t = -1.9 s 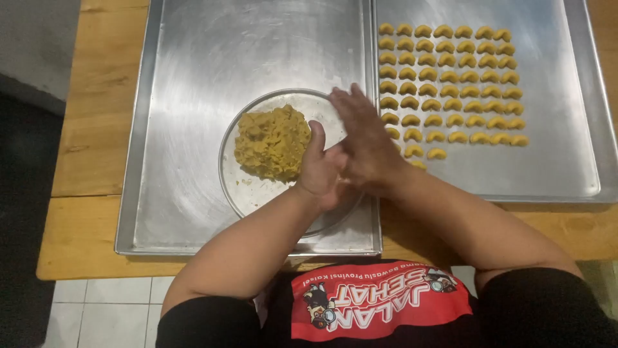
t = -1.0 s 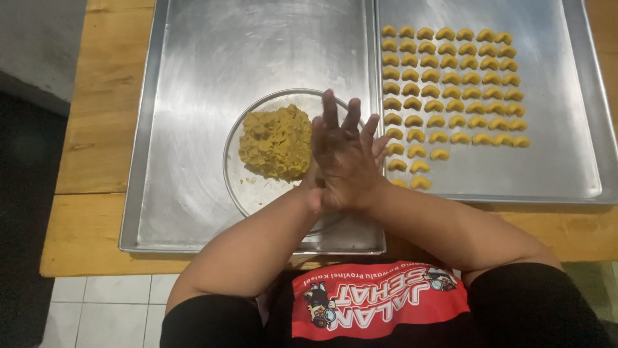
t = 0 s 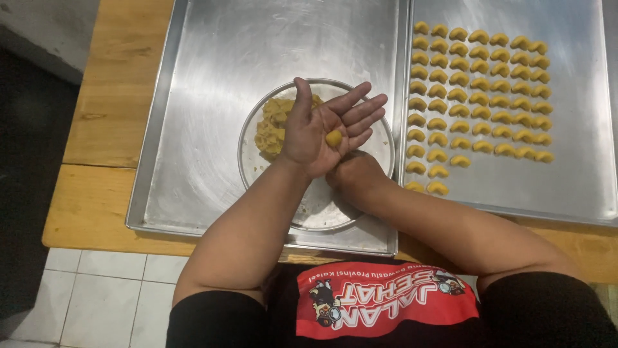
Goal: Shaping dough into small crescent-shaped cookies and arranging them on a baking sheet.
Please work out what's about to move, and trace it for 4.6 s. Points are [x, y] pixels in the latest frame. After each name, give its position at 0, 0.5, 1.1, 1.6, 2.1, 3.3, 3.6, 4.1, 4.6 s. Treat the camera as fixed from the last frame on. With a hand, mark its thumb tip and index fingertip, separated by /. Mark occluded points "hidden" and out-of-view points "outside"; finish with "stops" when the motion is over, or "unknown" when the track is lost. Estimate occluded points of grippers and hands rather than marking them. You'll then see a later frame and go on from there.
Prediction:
small yellow dough piece: [333, 138] [349, 150] hidden hidden [432, 188] [418, 167] hidden hidden hidden
left hand: [290, 80]/[370, 84] [317, 95]/[381, 100] [345, 221]/[333, 120] [379, 130]/[451, 134] [390, 120]/[473, 127] [369, 117]/[441, 122] [388, 112]/[449, 114] [409, 128]/[443, 106] [416, 133]/[459, 104]
right hand: [328, 170]/[334, 176] [362, 160]/[361, 164] [355, 192]/[360, 113] [400, 192]/[447, 106] [402, 202]/[442, 126] [475, 151]/[478, 78] [388, 238]/[415, 144] [402, 229]/[441, 138] [410, 188]/[454, 106]

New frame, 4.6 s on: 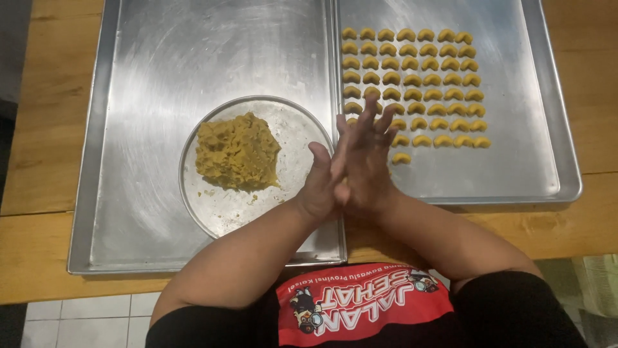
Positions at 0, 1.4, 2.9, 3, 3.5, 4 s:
small yellow dough piece: hidden [344, 167] [412, 168] [409, 169] [409, 167] [404, 167]
left hand: [313, 145]/[369, 107] [287, 129]/[356, 118] [372, 158]/[370, 131] [373, 157]/[370, 130] [378, 162]/[369, 133] [379, 162]/[370, 132]
right hand: [333, 196]/[361, 110] [356, 173]/[359, 153] [418, 171]/[417, 162] [413, 171]/[412, 163] [415, 176]/[418, 160] [409, 175]/[409, 163]

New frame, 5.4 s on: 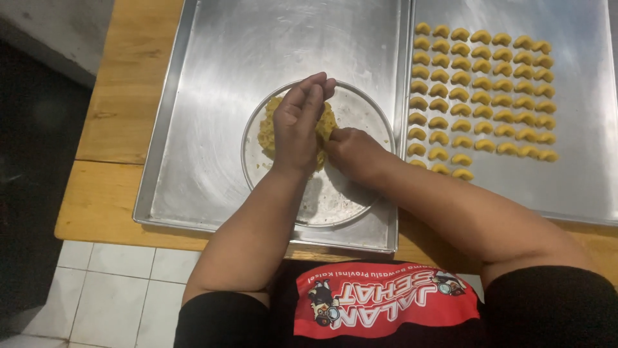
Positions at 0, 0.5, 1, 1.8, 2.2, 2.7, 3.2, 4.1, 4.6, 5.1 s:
small yellow dough piece: hidden [356, 136] [348, 146] hidden hidden hidden hidden [414, 166] hidden hidden
left hand: [316, 88]/[325, 76] [332, 96]/[354, 94] [338, 98]/[379, 100] [319, 219]/[332, 134] [370, 226]/[401, 123] [398, 220]/[424, 122] [380, 110]/[447, 118] [366, 107]/[453, 113] [380, 119]/[451, 116] [391, 120]/[459, 128]
right hand: [327, 154]/[328, 152] [363, 135]/[358, 124] [371, 153]/[364, 145] [335, 200]/[353, 115] [373, 204]/[400, 110] [403, 196]/[442, 107] [375, 222]/[393, 137] [427, 159]/[441, 85] [418, 173]/[455, 86] [400, 196]/[437, 102]

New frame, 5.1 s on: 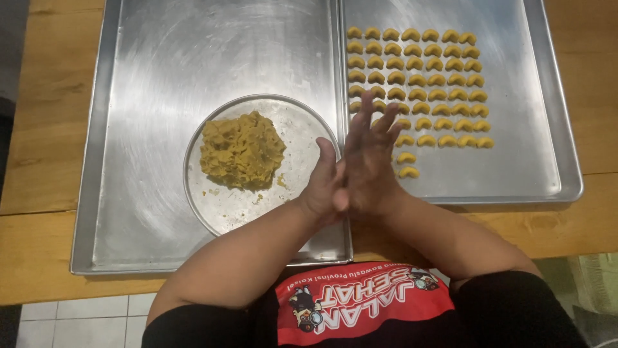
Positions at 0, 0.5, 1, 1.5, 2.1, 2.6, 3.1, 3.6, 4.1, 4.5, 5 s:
small yellow dough piece: hidden hidden hidden hidden hidden [351, 175] [345, 168] [339, 161] [350, 168] [366, 169] [423, 180]
left hand: [315, 135]/[387, 132] [304, 131]/[383, 134] [303, 132]/[365, 121] [306, 134]/[371, 119] [309, 147]/[356, 118] [312, 149]/[356, 120] [309, 139]/[378, 127] [280, 129]/[348, 119] [331, 128]/[353, 110] [349, 151]/[356, 125] [375, 165]/[372, 132]
right hand: [333, 211]/[353, 114] [332, 215]/[338, 124] [322, 257]/[324, 171] [327, 240]/[341, 157] [353, 175]/[379, 94] [355, 160]/[388, 85] [347, 172]/[377, 93] [341, 178]/[344, 155] [348, 172]/[346, 162] [365, 175]/[365, 161] [423, 182]/[428, 171]

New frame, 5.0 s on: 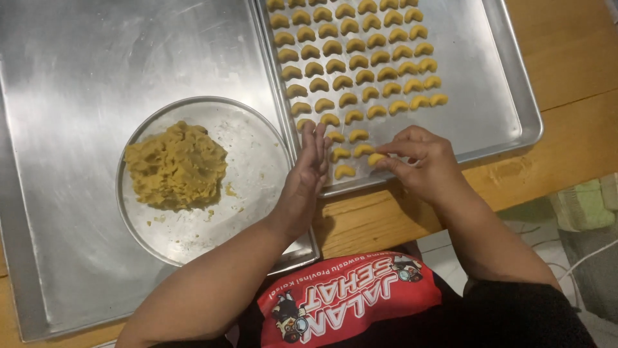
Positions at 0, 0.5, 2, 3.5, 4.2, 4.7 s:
small yellow dough piece: [377, 159] [371, 163] [345, 182] stops
small yellow dough piece: hidden hidden hidden [232, 139] [230, 170] [171, 167]
left hand: [302, 169]/[307, 122] [315, 168]/[317, 123] [254, 149]/[267, 106] [162, 130]/[183, 108] [186, 126]/[251, 114] [100, 138]/[169, 102]
right hand: [377, 160]/[379, 149] [372, 166]/[371, 156] [364, 169]/[365, 157] [236, 140]/[232, 134] [245, 179]/[222, 173] [226, 158]/[224, 147]

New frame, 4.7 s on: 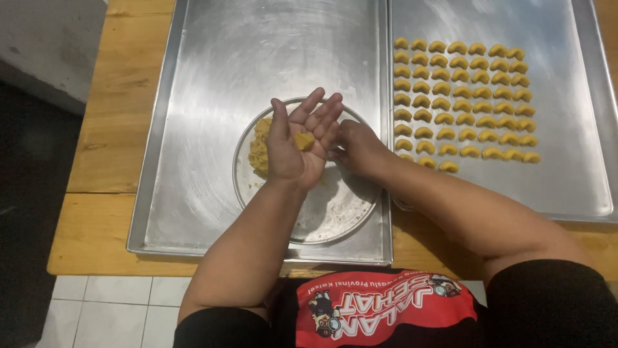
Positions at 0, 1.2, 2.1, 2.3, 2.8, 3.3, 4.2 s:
small yellow dough piece: [303, 141] [353, 166] hidden hidden [340, 162] [309, 145] [339, 161]
left hand: [269, 101]/[320, 90] [300, 124]/[372, 118] [330, 131]/[406, 131] [321, 114]/[387, 115] [291, 118]/[354, 109] [245, 110]/[318, 83] [294, 124]/[348, 107]
right hand: [326, 152]/[326, 143] [374, 147]/[362, 89] [352, 188]/[380, 93] [327, 172]/[340, 121] [408, 104]/[402, 72] [326, 150]/[328, 149] [335, 167]/[345, 162]

